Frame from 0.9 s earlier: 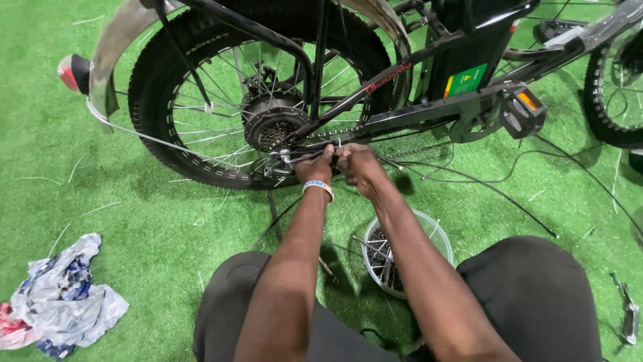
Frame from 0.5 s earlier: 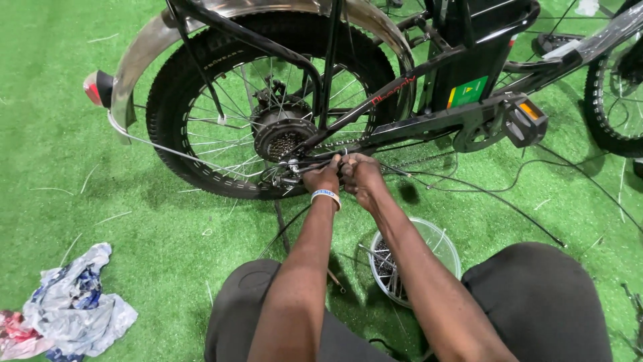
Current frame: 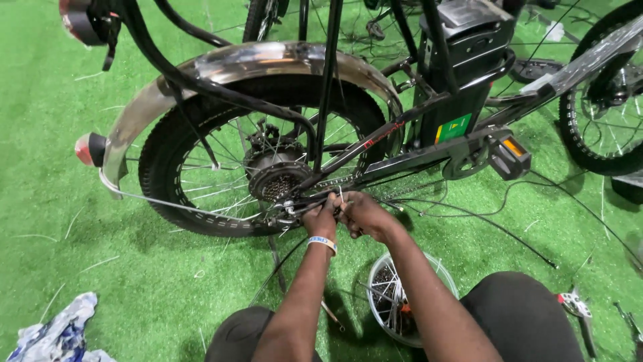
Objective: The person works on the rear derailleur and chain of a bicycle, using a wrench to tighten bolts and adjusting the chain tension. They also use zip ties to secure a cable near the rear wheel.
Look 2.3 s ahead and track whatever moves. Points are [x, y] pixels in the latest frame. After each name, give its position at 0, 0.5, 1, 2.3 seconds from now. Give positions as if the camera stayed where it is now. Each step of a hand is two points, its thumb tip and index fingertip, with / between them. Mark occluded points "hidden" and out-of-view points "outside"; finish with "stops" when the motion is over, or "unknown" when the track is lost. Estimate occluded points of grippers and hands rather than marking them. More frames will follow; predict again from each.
right hand: [344, 204]/[337, 205] [343, 198]/[337, 194] [347, 191]/[337, 190] [353, 185]/[348, 187]

